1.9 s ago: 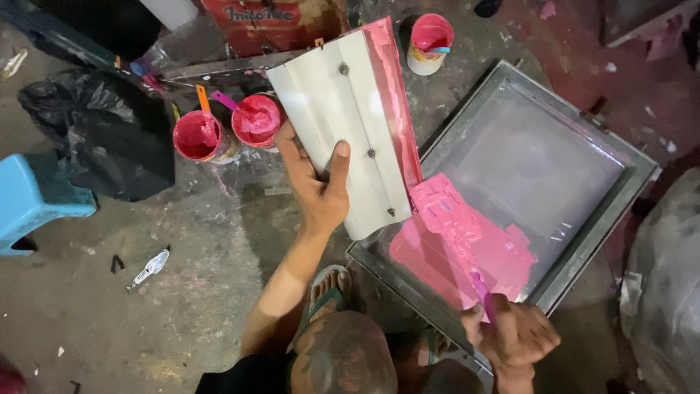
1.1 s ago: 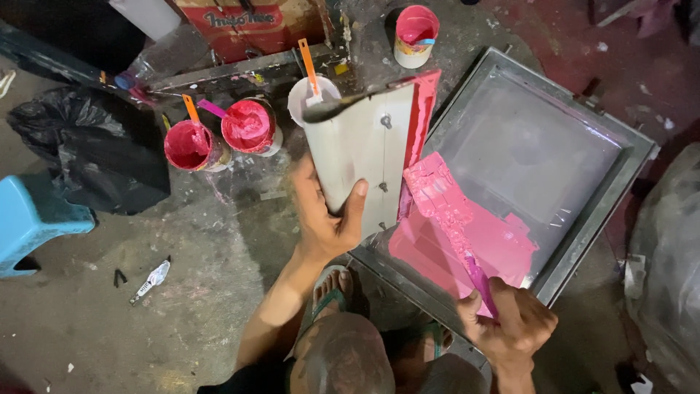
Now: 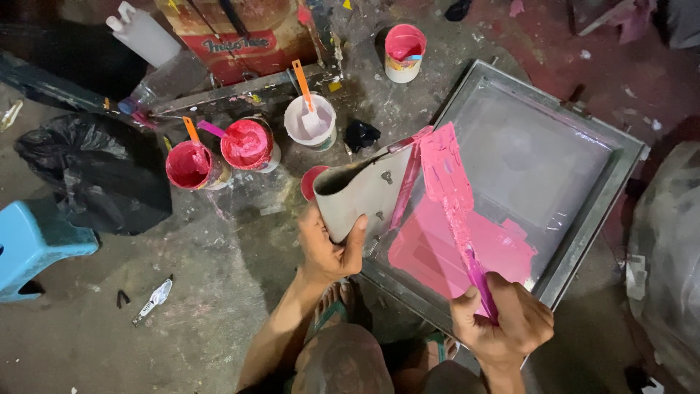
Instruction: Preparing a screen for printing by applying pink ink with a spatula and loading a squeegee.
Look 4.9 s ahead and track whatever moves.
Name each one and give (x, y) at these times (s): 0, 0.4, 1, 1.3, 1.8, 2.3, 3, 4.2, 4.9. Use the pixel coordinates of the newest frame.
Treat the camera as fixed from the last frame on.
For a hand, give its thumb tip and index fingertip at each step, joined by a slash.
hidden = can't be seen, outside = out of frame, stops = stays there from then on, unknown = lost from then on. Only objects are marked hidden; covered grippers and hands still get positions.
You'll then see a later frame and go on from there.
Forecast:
metal squeegee with red blade: (370, 192) (362, 192) (365, 192) (360, 194) (304, 181) stops
ink-covered spatula with purple handle: (457, 213) (483, 217) (453, 217) (480, 208) (365, 220) (366, 211) (368, 217) (376, 202) (364, 230)
left hand: (364, 225)/(332, 196) (357, 220)/(325, 197) (357, 225)/(324, 198) (351, 221)/(326, 200) (295, 210)/(288, 180) (298, 203)/(289, 176) stops
right hand: (483, 286)/(486, 285) (503, 297)/(504, 289) (474, 283)/(482, 281) (497, 283)/(501, 278) (403, 238)/(401, 252) (402, 226)/(396, 242) (402, 238)/(395, 254) (420, 219)/(414, 227) (394, 252)/(392, 263)

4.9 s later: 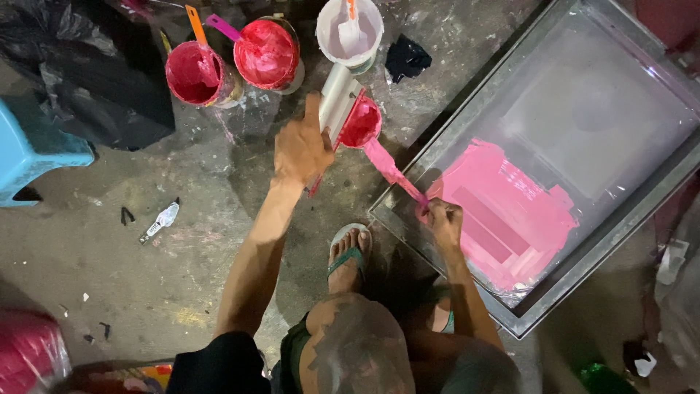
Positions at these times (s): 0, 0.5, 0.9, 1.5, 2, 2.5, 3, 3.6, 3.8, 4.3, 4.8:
metal squeegee with red blade: (337, 109) (336, 108) (332, 106) (331, 105) (331, 105) (328, 95) (332, 94) (333, 100) (335, 99) (335, 101) (337, 110)
ink-covered spatula with purple handle: (396, 175) (405, 158) (395, 158) (392, 178) (423, 158) (385, 117) (370, 123) (381, 126) (384, 123) (378, 132) (385, 143)
left hand: (327, 134)/(319, 102) (326, 133)/(317, 99) (323, 131)/(313, 99) (323, 130)/(314, 95) (321, 128)/(311, 90) (319, 134)/(312, 98) (326, 146)/(315, 99) (329, 150)/(314, 104) (328, 143)/(315, 103) (327, 141)/(319, 107) (327, 148)/(320, 117)
right hand: (427, 204)/(422, 215) (433, 200)/(436, 200) (422, 200)/(428, 200) (413, 223)/(420, 227) (446, 202)/(460, 206) (432, 132)/(432, 142) (388, 151)/(397, 148) (388, 134)/(407, 135) (399, 142)/(411, 137) (385, 146)/(402, 145) (398, 162)/(416, 161)

